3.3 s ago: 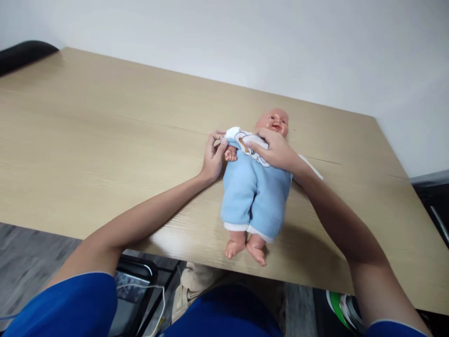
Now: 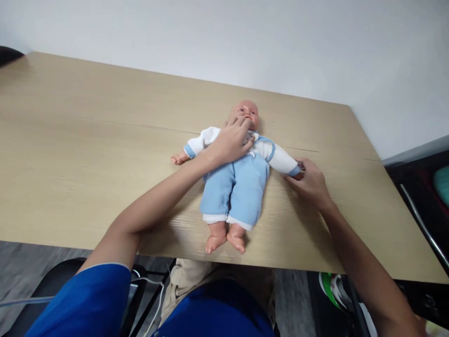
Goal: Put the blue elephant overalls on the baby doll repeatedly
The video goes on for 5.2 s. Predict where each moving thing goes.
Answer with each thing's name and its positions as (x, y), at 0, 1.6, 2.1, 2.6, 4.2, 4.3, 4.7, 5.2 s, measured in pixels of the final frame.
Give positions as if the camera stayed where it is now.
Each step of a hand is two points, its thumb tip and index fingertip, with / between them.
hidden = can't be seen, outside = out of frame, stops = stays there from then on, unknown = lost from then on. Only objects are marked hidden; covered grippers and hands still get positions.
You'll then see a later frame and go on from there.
left hand: (250, 142)/(254, 131) (265, 140)/(261, 141) (259, 136)/(261, 133) (256, 137)/(262, 133) (268, 159)/(263, 158) (268, 159)/(262, 158) (272, 160)/(276, 147) (269, 155)/(277, 143)
right hand: (284, 174)/(290, 163) (276, 143)/(277, 153) unknown

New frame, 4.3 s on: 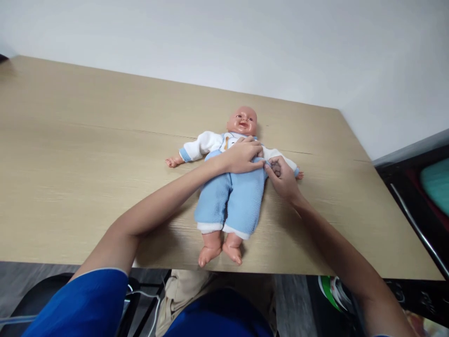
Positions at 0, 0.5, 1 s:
left hand: (264, 162)/(258, 161) (268, 163)/(272, 150) (265, 158)/(272, 146)
right hand: (264, 164)/(268, 166) (280, 173)/(286, 159) (277, 170)/(290, 149)

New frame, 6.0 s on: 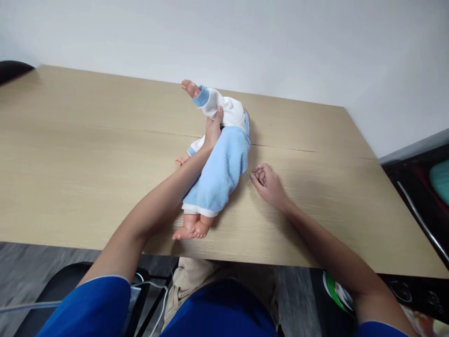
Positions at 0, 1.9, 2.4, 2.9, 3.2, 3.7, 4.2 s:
baby doll in white top: (224, 154) (280, 188) outside (219, 330) (222, 330) (226, 318) (223, 333)
blue elephant overalls: (222, 170) (283, 222) outside (255, 292) (258, 295) (260, 292) (263, 296)
left hand: (220, 99)/(234, 105) (248, 192)/(241, 177) unknown
right hand: (251, 176)/(255, 174) (332, 187)/(324, 164) outside outside/(227, 330) outside outside outside

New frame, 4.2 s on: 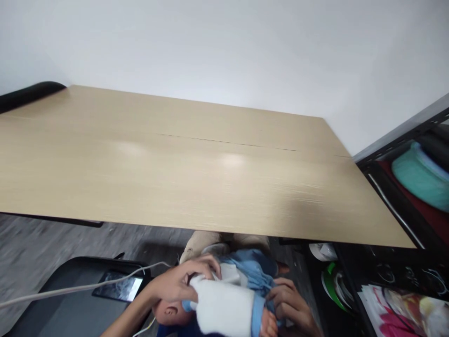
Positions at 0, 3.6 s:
blue elephant overalls: (257, 273) (361, 275)
left hand: (206, 311)/(212, 292) (208, 261)/(198, 268)
right hand: (267, 332)/(271, 325) (332, 265)/(337, 270)

